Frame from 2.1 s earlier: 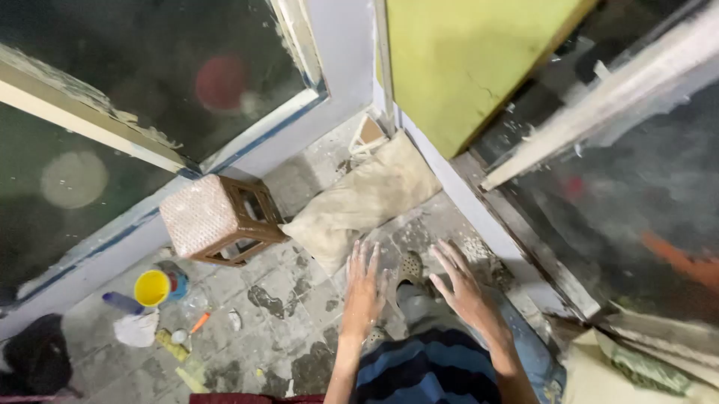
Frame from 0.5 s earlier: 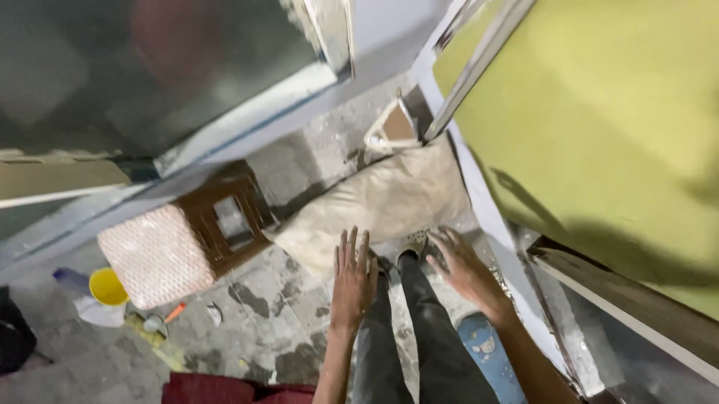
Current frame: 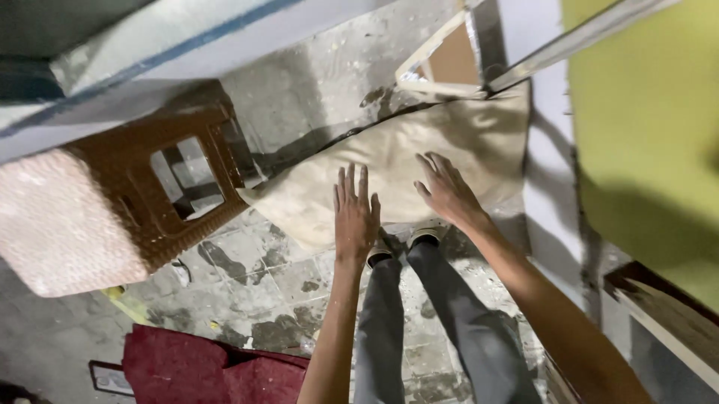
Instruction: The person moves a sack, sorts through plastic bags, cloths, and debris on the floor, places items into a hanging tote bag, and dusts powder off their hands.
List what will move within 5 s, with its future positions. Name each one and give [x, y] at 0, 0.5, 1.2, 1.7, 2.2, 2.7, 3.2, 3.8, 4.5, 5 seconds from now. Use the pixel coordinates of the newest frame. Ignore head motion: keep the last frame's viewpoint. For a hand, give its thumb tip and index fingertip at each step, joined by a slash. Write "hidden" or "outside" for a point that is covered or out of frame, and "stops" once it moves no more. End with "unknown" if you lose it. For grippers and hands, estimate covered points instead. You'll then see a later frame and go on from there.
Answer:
beige pillow-like sack: [399, 166] [444, 160] [422, 167] [414, 173] [397, 172] [362, 158] stops
black plastic bag: hidden [337, 156] [337, 156] [337, 156] [336, 157] [429, 139] [419, 260] [509, 305] outside outside
left hand: [375, 195]/[363, 166] [372, 193]/[362, 171] [389, 212]/[376, 192] [413, 239]/[394, 214] [378, 245]/[359, 224] [381, 299]/[356, 271] [403, 382]/[366, 341] outside outside outside
right hand: [414, 185]/[420, 154] [428, 201]/[425, 189] [400, 177]/[397, 176] [348, 129]/[340, 120] [362, 159]/[360, 142] [418, 237]/[421, 209] [486, 379]/[481, 360] outside outside outside

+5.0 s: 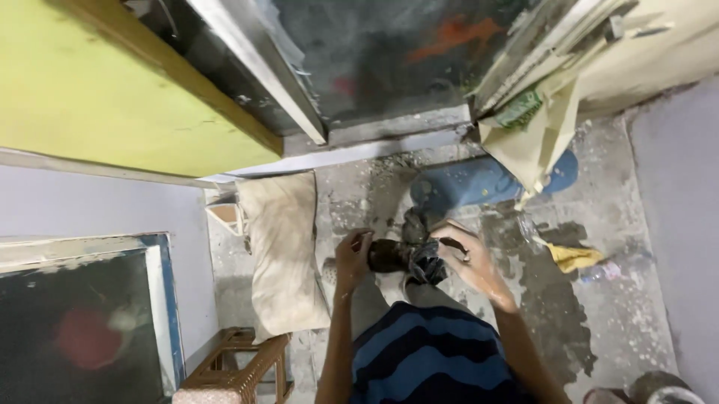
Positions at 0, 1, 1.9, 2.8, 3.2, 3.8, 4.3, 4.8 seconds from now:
black plastic bag: [410, 256] [560, 290] outside outside outside outside [682, 7] [665, 12]
cream tote bag with green print: [534, 135] [534, 135] [534, 135] [534, 135] [550, 106] [551, 106] [545, 118] [548, 122]
left hand: [370, 234]/[371, 230] [579, 270]/[578, 248] outside [617, 119]/[604, 116] [608, 104]/[617, 85] [609, 99]/[592, 78] [615, 92]/[591, 82] [621, 88]/[612, 82]
right hand: [437, 249]/[432, 237] [552, 289]/[558, 259] [709, 241]/[710, 223] [698, 139]/[692, 140] [710, 108]/[712, 97] [659, 90]/[654, 94] [589, 78]/[582, 83] [568, 92]/[564, 85]

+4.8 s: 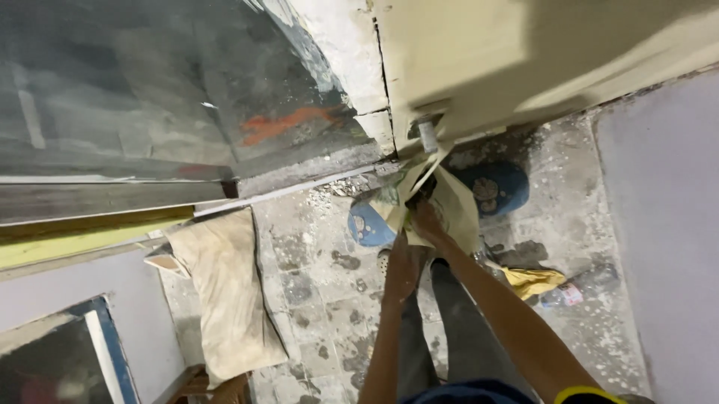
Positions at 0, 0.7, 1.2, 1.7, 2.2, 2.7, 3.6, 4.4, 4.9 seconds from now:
black plastic bag: [422, 191] [416, 208] [416, 208] hidden hidden hidden hidden hidden hidden
yellow cloth bag: [532, 281] [532, 281] [532, 281] [532, 281] [532, 281] [532, 281] [532, 281] [532, 281] [562, 290]
cream tote bag with green print: [427, 204] [409, 198] [401, 170] stops
left hand: [417, 247]/[414, 233] [407, 262]/[394, 236] [415, 299]/[409, 272] [461, 376]/[458, 339] outside outside outside [563, 344]/[568, 327] [548, 337]/[551, 322]
right hand: [406, 209]/[405, 197] [413, 244]/[422, 222] [459, 318]/[468, 295] [501, 394]/[512, 367] outside outside outside [571, 338]/[580, 326] [571, 309]/[573, 307]

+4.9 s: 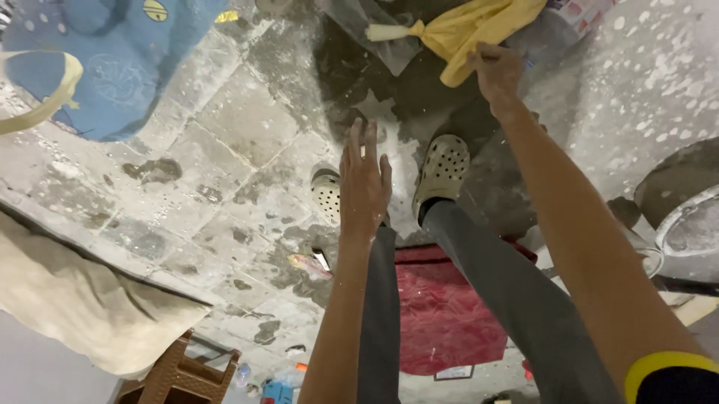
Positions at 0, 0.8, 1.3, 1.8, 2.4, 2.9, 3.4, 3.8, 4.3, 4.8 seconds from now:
yellow cloth bag: [477, 28] [464, 44] [416, 152] [284, 182] hidden hidden hidden hidden outside outside
cream tote bag with green print: [39, 95] [39, 95] [39, 95] [39, 95] [39, 95] [39, 95] [39, 95] outside outside outside
left hand: [383, 154]/[373, 119] [369, 180]/[359, 144] outside unknown
right hand: [469, 55]/[478, 49] [478, 70]/[476, 55] outside/[459, 369] unknown

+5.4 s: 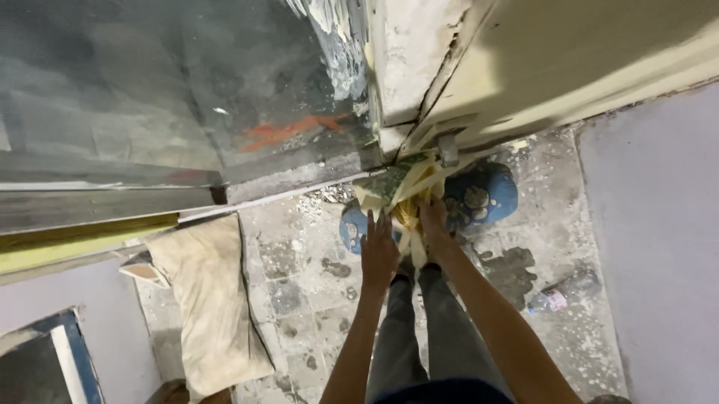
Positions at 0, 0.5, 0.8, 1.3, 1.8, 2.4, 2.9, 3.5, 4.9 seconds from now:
yellow cloth bag: [411, 208] [394, 217] [397, 201] [393, 198] hidden hidden [404, 183] stops
left hand: [390, 241]/[385, 215] [385, 233]/[382, 207] [383, 228]/[378, 207] [373, 216]/[368, 202] [365, 249]/[364, 229] [375, 262]/[368, 235] [428, 352]/[421, 313] outside [518, 383]/[506, 361]
right hand: [417, 197]/[420, 194] [395, 195]/[408, 182] [393, 208]/[406, 198] [388, 206]/[389, 196] [381, 190]/[379, 180] [414, 252]/[418, 237] [493, 369]/[495, 337] outside [568, 371]/[563, 350]

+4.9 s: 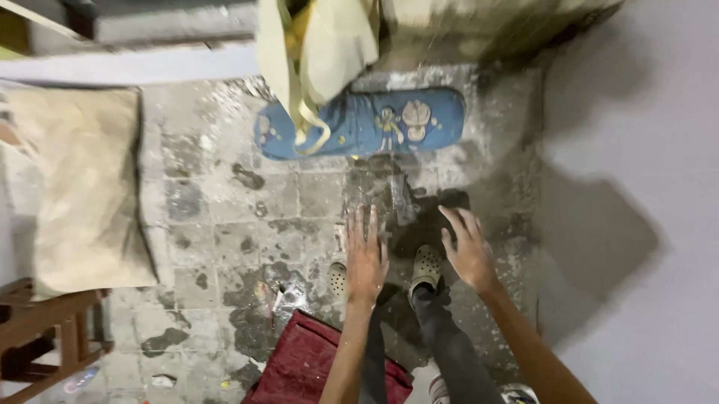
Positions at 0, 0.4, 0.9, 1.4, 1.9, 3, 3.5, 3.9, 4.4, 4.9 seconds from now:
clear plastic bag: [402, 199] [402, 199] [406, 181] [411, 194] [469, 192] outside outside [312, 7] hidden hidden
cream tote bag with green print: [317, 47] [317, 47] [317, 47] [317, 47] [317, 47] [317, 47] [331, 25] [333, 36] [326, 46] [338, 61]
left hand: [382, 240]/[370, 207] [380, 218]/[374, 197] [381, 214]/[377, 198] [382, 243]/[375, 218] [363, 307]/[343, 264] [282, 68]/[262, 5] outside outside outside outside
right hand: [443, 232]/[443, 207] [413, 213]/[412, 198] [405, 207]/[407, 201] [422, 225]/[424, 212] [474, 253]/[480, 228] [402, 65]/[410, 38] [316, 20]/[323, 9] outside [308, 19]/[313, 2] [302, 46]/[304, 39]

